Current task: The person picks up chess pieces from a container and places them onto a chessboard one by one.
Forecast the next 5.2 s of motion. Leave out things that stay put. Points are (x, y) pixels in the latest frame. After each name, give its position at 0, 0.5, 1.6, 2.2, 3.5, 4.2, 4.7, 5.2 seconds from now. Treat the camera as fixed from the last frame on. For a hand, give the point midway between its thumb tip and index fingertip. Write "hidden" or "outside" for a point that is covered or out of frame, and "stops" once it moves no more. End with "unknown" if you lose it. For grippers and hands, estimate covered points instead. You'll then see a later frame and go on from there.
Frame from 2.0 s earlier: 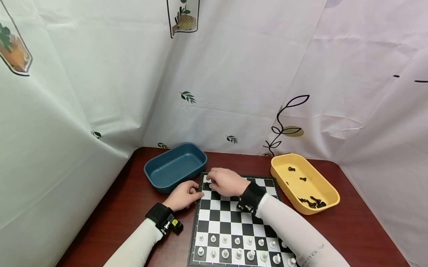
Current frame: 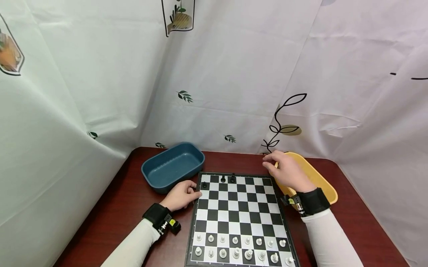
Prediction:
right hand: (266, 164) (283, 158) (301, 172) (301, 178) (304, 187) (300, 178) (295, 168) (286, 162)

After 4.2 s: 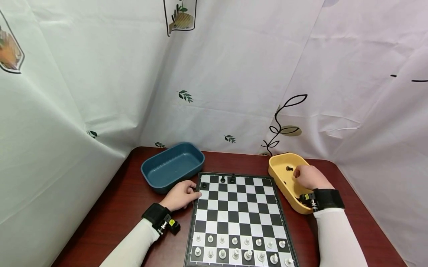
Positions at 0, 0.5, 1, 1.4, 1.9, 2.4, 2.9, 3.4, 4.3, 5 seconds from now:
right hand: (300, 179) (295, 169) (286, 163) (273, 164) (255, 169) (241, 175) (230, 179) (220, 184) (212, 188) (212, 187)

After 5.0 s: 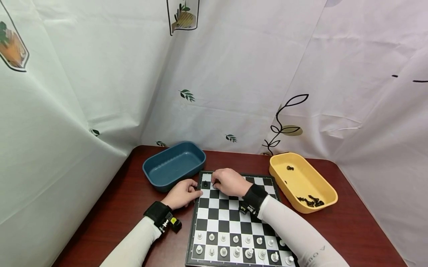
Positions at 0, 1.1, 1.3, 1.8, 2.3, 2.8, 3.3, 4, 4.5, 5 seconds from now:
right hand: (213, 186) (227, 179) (233, 177) (252, 170) (278, 160) (291, 161) (291, 169) (289, 178) (288, 182) (290, 183)

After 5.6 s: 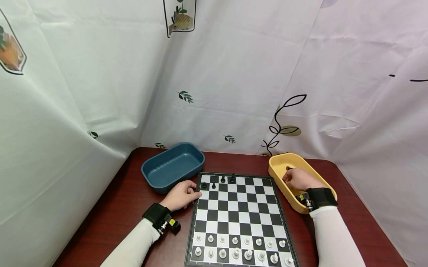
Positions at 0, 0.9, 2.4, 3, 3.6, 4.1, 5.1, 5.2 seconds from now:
black chess pawn: (286, 182) (284, 182) hidden hidden hidden hidden (222, 187) (222, 187)
right hand: (289, 186) (291, 185) (290, 166) (271, 165) (249, 172) (233, 180) (223, 188) (223, 188)

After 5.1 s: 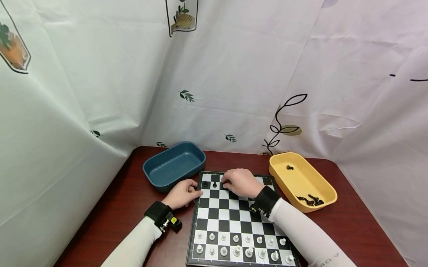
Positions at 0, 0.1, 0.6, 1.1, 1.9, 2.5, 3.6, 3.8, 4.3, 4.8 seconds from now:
right hand: (224, 186) (224, 186) (223, 186) (227, 183) (245, 173) (265, 163) (290, 163) (290, 164) (291, 165) (290, 169)

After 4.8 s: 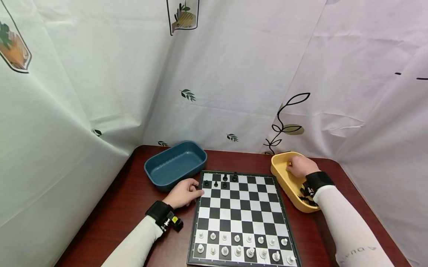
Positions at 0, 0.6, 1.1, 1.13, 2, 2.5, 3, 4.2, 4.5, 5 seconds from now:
black chess knight: (291, 167) (291, 167) (291, 167) (291, 167) (290, 160) (279, 156) (264, 157) (223, 169) (219, 172) (217, 176)
right hand: (292, 169) (295, 170) (293, 171) (293, 171) (291, 161) (278, 157) (263, 159) (222, 172) (218, 176) (218, 179)

